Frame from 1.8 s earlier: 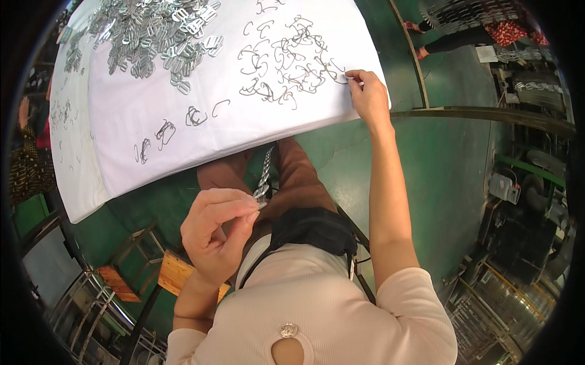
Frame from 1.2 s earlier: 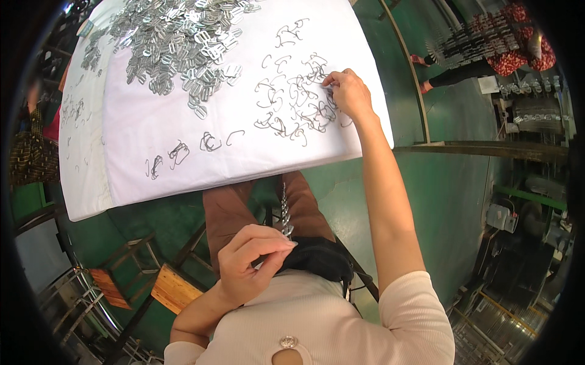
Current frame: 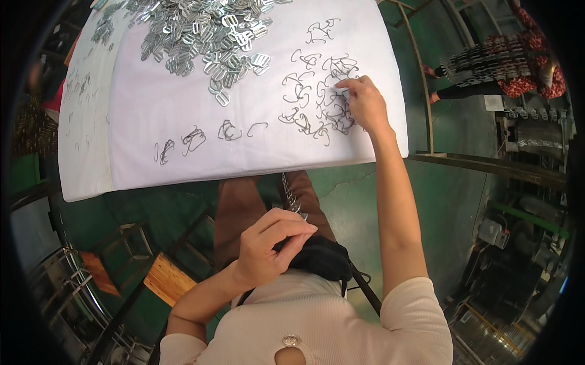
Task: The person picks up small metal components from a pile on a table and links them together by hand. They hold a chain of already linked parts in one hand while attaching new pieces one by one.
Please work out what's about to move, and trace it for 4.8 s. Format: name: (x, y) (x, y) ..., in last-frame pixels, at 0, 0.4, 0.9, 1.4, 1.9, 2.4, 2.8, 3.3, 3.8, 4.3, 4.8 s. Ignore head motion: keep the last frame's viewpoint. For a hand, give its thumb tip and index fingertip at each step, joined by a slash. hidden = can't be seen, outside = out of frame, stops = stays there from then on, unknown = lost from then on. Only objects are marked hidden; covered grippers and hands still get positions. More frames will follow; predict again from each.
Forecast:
chain of linked metal buckles and hooks: (292, 198) (293, 202) (296, 202) (296, 198) (298, 199) (300, 200) (303, 199) (309, 199) (310, 202) (305, 202) (310, 205)
left hand: (302, 230)/(308, 228) (300, 236)/(306, 233) (307, 237)/(312, 232) (307, 235)/(312, 230) (311, 237)/(317, 232) (313, 237)/(319, 232) (315, 236)/(319, 230) (319, 237)/(324, 231) (319, 237)/(325, 231) (314, 237)/(319, 231) (315, 236)/(320, 232)
right hand: (354, 94)/(340, 88) (340, 92)/(324, 85) (334, 98)/(321, 91) (309, 111)/(298, 112) (343, 116)/(333, 110) (356, 113)/(349, 106) (358, 121)/(351, 116) (358, 124)/(353, 117) (337, 123)/(337, 125) (357, 132)/(354, 126) (385, 350)/(397, 344)

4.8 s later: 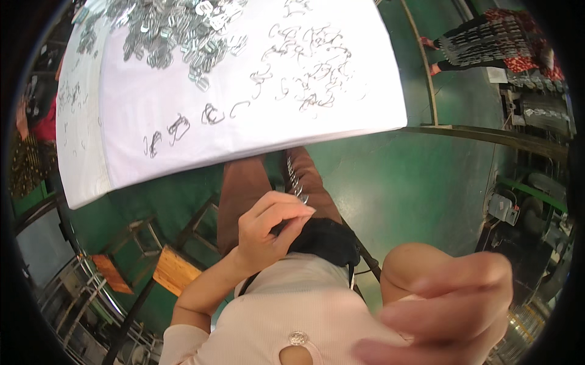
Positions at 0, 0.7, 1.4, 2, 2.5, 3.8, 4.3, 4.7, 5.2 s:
chain of linked metal buckles and hooks: (295, 182) (302, 171) (294, 165) (285, 170) (268, 181) (253, 194) (273, 198) (274, 226) (288, 241)
left hand: (304, 215)/(308, 211) (314, 215)/(320, 209) (312, 206)/(316, 197) (311, 215)/(315, 209) (310, 218)/(313, 211) (290, 221)/(290, 217) (287, 224)/(287, 222) (261, 226)/(261, 220) (251, 234)/(250, 225)
right hand: (371, 351)/(381, 348) (349, 11)/(332, 2) (325, 20)/(318, 15) (311, 64)/(292, 53) (298, 95)/(286, 86) (328, 58)/(325, 53) (346, 58)/(342, 50) (402, 156)/(388, 150) outside

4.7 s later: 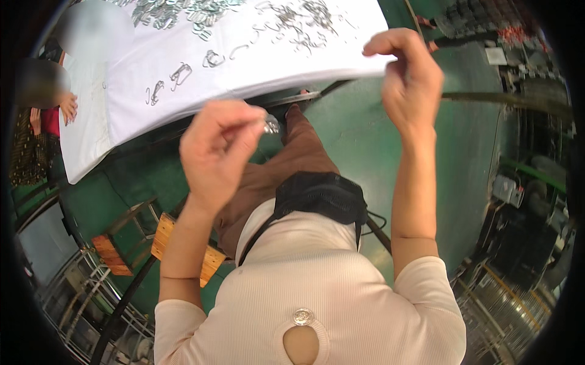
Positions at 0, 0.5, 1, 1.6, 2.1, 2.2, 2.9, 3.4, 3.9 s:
chain of linked metal buckles and hooks: (271, 125) (285, 131) (281, 119) (278, 108) (269, 105) (269, 105) (285, 102) (280, 102) (285, 103)
small curved wire hook: hidden hidden hidden hidden (330, 40) (330, 44) (331, 65) (313, 59) (331, 47)
left hand: (257, 127)/(257, 115) (244, 115)/(244, 99) (299, 148)/(301, 140) (302, 150)/(305, 140) (296, 141)/(298, 132) (296, 142)/(298, 132) (298, 143)/(301, 132) (299, 141)/(302, 131) (299, 129)/(303, 121)
right hand: (394, 61)/(378, 48) outside (332, 31)/(312, 25) (320, 18)/(316, 15) (337, 43)/(338, 42) (339, 47)/(340, 45) (335, 67)/(337, 68) (319, 58)/(322, 58) (329, 52)/(335, 49)

